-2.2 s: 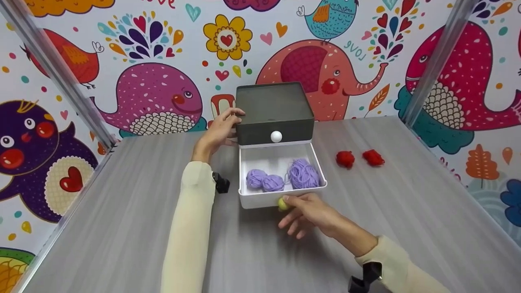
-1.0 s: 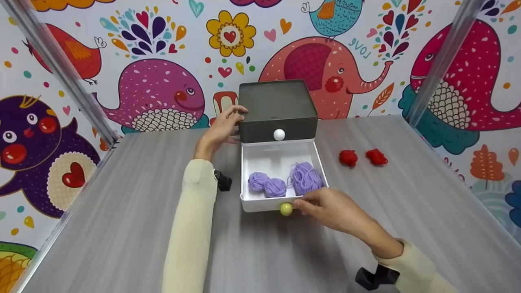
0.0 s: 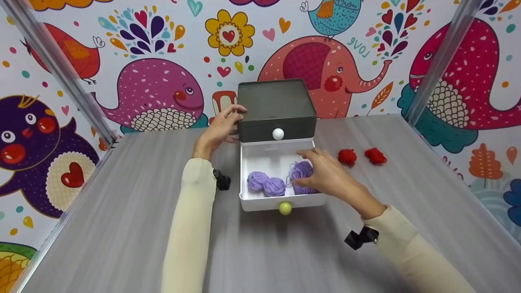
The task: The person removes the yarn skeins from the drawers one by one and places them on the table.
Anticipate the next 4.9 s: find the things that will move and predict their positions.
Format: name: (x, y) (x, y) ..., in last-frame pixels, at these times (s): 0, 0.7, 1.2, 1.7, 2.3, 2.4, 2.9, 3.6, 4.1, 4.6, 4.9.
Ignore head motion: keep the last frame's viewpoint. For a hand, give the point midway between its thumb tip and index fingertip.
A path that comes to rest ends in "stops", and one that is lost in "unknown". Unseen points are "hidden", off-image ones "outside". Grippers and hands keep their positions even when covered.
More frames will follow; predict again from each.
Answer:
large purple yarn skein: (303, 177) (301, 177) (302, 176) (308, 158) (334, 145) (339, 147) (348, 162) (347, 172) stops
right hand: (295, 172) (299, 182) (300, 170) (309, 152) (338, 141) (342, 142) (348, 156) (347, 168) (346, 169) (345, 164) (344, 158)

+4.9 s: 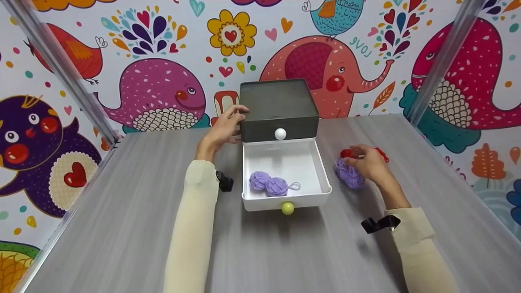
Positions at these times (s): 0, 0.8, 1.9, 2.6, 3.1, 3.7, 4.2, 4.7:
medium two-lobed purple yarn skein: (269, 184) (269, 184) (269, 184) (266, 185) (271, 172) (305, 156) (339, 142) (361, 142)
right hand: (346, 158) (322, 150) (265, 184) (264, 189) (271, 175) (306, 157) (341, 142) (361, 143)

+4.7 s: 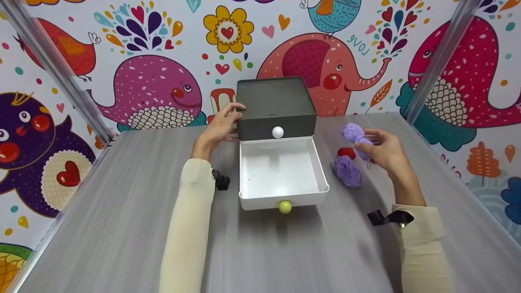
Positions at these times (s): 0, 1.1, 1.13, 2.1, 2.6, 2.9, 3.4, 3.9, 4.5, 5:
medium two-lobed purple yarn skein: (359, 141) (372, 166) (372, 166) (373, 172) stops
right hand: (358, 142) (373, 168) (373, 169) (375, 170) (362, 154) (345, 151) (325, 173) (302, 206) (287, 215) (282, 214)

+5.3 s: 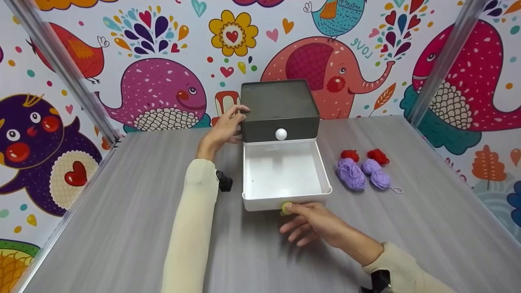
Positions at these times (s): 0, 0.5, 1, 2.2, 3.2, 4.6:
white drawer with green knob: (286, 179) (285, 177) (284, 167) (282, 157) (279, 151) (279, 150)
right hand: (284, 215) (283, 211) (282, 193) (279, 171) (277, 160) (284, 175)

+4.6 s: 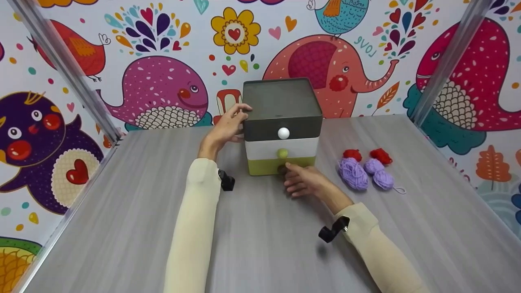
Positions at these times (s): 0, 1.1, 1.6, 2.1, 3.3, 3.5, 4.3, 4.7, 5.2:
olive green drawer with dark knob: (281, 166) (282, 166) (281, 166) (282, 169) (284, 180) (284, 184) (285, 192) stops
right hand: (286, 175) (282, 174) (280, 174) (282, 179) (282, 204) (282, 209) (285, 228) (286, 230) (294, 223)

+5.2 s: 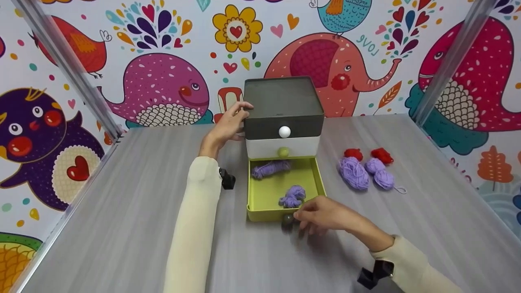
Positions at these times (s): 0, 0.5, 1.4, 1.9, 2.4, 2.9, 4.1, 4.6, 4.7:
small knotted purple yarn skein: (293, 197) (293, 197) (293, 197) (291, 198) (300, 183) (327, 161) (400, 153) (402, 165) (403, 165)
right hand: (295, 222) (294, 197) (295, 196) (295, 196) (300, 186) (326, 167) (400, 160) (406, 174) (407, 174)

